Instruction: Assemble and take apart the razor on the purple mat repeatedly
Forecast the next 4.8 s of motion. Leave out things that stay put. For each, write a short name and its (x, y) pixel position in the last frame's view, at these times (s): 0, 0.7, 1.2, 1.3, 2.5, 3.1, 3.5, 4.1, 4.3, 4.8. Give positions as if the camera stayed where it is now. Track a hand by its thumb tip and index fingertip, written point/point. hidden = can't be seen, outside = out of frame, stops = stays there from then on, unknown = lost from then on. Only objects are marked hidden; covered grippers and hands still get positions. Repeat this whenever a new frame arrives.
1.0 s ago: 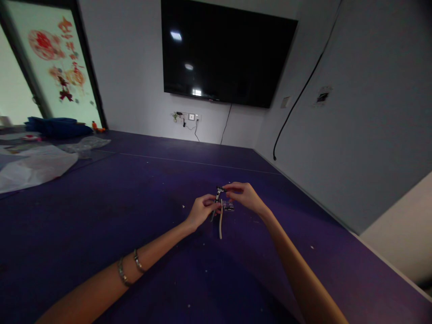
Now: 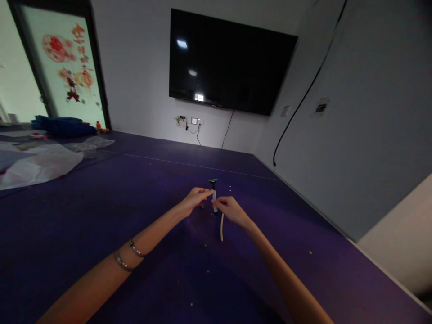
black razor with grey grip: (214, 196) (214, 216) stops
small dark razor cartridge: (202, 206) (202, 206) (201, 206) (201, 206) (200, 205) (201, 205) (218, 199) (219, 199) stops
left hand: (214, 190)/(213, 193) (195, 183)/(197, 187) (200, 206)/(201, 202) (200, 206)/(201, 202) (201, 209)/(202, 203) (202, 208)/(204, 202) (215, 206)/(218, 194) (218, 206)/(222, 195) (216, 204)/(222, 199) (215, 203)/(218, 204)
right hand: (213, 201)/(216, 210) (213, 215)/(217, 213) (233, 204)/(235, 210) (237, 204)/(238, 209) (232, 210)/(230, 212) (231, 208)/(228, 210) (221, 202)/(221, 199) (222, 204)/(222, 196) (222, 207)/(221, 197) (225, 202)/(222, 199)

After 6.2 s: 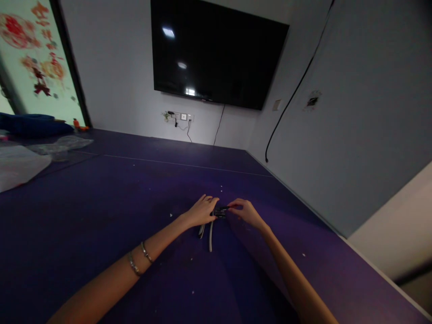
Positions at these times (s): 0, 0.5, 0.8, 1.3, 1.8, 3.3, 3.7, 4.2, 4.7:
black razor with grey grip: (202, 229) (202, 229) (202, 229) (202, 229) (202, 229) (202, 229) (202, 229) (202, 221) (202, 220)
left hand: (216, 216)/(221, 201) (217, 217)/(222, 204) (218, 219)/(223, 206) (217, 218)/(223, 206) (218, 219)/(223, 207) (220, 214)/(224, 199) (210, 198)/(209, 195) (207, 227)/(201, 227) (204, 224)/(200, 227)

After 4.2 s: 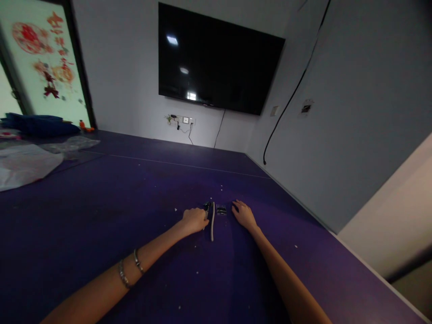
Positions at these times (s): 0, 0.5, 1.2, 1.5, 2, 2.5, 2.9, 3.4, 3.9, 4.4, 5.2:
black razor with grey grip: (206, 212) (205, 211) (232, 213) (267, 220) (279, 228) (281, 229) stops
slim curved white razor handle: (213, 221) (213, 221) (213, 221) (213, 221) (217, 223) (220, 217) (240, 212) (265, 213) (290, 232) (288, 231) (294, 238)
clear tray of razor cartridges: (221, 210) (221, 210) (221, 210) (221, 210) (221, 210) (221, 210) (221, 210) (221, 210) (221, 209) (221, 209) (235, 220)
left hand: (208, 220)/(203, 221) (206, 218)/(202, 221) (232, 217)/(225, 217) (221, 222)/(214, 224) (214, 223)/(211, 223) (217, 217)/(212, 222) (232, 220)/(228, 219) (235, 213)/(230, 211) (218, 213)/(219, 202) (219, 213)/(221, 203) (234, 227)/(237, 210)
right hand: (233, 207)/(232, 202) (234, 205)/(231, 201) (230, 207)/(230, 206) (263, 213)/(261, 211) (277, 224)/(275, 224) (260, 212)/(258, 212) (235, 206)/(236, 207) (262, 207)/(259, 204) (286, 225)/(284, 226) (285, 222)/(284, 224) (238, 229)/(234, 216)

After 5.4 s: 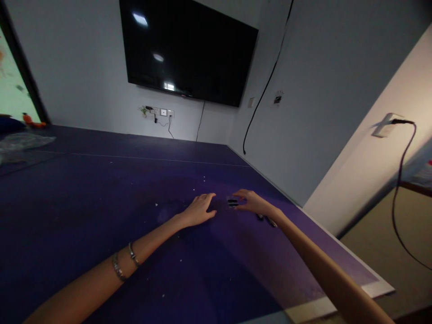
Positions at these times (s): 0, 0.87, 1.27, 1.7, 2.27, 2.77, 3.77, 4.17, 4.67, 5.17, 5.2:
black razor with grey grip: (259, 215) (259, 215) (259, 215) (259, 215) (259, 215) (259, 215) (255, 209) (254, 207) (253, 207) (215, 193) (213, 194)
clear tray of razor cartridges: (233, 202) (269, 208) stops
left hand: (215, 212)/(217, 197) (192, 212)/(195, 203) (188, 212)/(191, 203) (152, 204)/(154, 196) (131, 204)/(132, 198) (130, 206)/(132, 199) (129, 206)/(131, 199) (129, 205)/(131, 199) (134, 201)/(136, 197) (203, 193)/(204, 200) (205, 192)/(205, 200)
right hand: (236, 208)/(231, 196) (275, 210)/(266, 197) (275, 209)/(267, 195) (250, 196)/(246, 186) (225, 206)/(224, 201) (226, 207)/(225, 201) (249, 201)/(246, 199) (257, 210)/(257, 212) (255, 209)/(254, 212) (221, 197)/(219, 202) (219, 198)/(217, 202)

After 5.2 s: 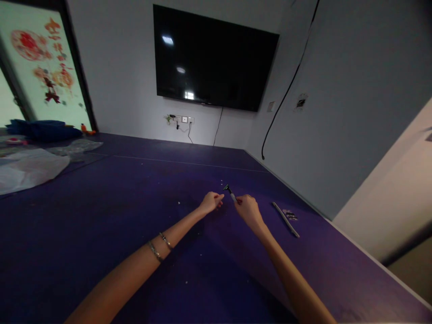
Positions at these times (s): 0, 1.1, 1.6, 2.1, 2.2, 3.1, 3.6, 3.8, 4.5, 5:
black razor with grey grip: (232, 195) (199, 203) stops
slim curved white razor handle: (286, 220) (286, 220) (286, 220) (280, 213) (281, 214) (218, 203) (209, 204) stops
left hand: (223, 195)/(223, 202) (202, 197)/(198, 201) (203, 196)/(198, 199) (203, 203)/(197, 206) (203, 203)/(197, 206) (203, 202)/(198, 207) (198, 198)/(197, 203) (196, 196)/(195, 202) (193, 193)/(191, 200) (193, 193)/(191, 201)
right hand: (237, 201)/(235, 205) (240, 209)/(239, 213) (258, 209)/(255, 211) (284, 221)/(289, 222) (284, 222)/(290, 225) (218, 206)/(220, 211) (207, 206)/(211, 208) (215, 201)/(219, 207) (289, 214)/(289, 209) (291, 218)/(290, 208)

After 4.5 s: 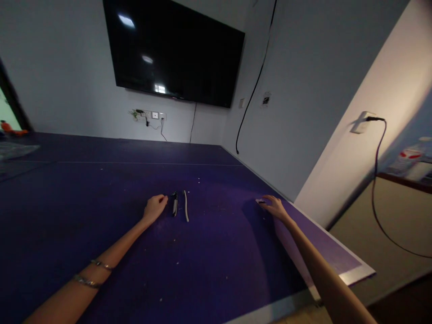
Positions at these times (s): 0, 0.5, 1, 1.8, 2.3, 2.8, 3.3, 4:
clear tray of razor cartridges: (261, 202) (263, 203) (261, 201) (200, 198) (197, 199) stops
right hand: (261, 203)/(261, 198) (262, 207)/(261, 198) (259, 204)/(259, 195) (196, 203)/(200, 192) (194, 205)/(196, 192) (196, 205)/(196, 193) (196, 206)/(195, 194) (212, 197)/(209, 192)

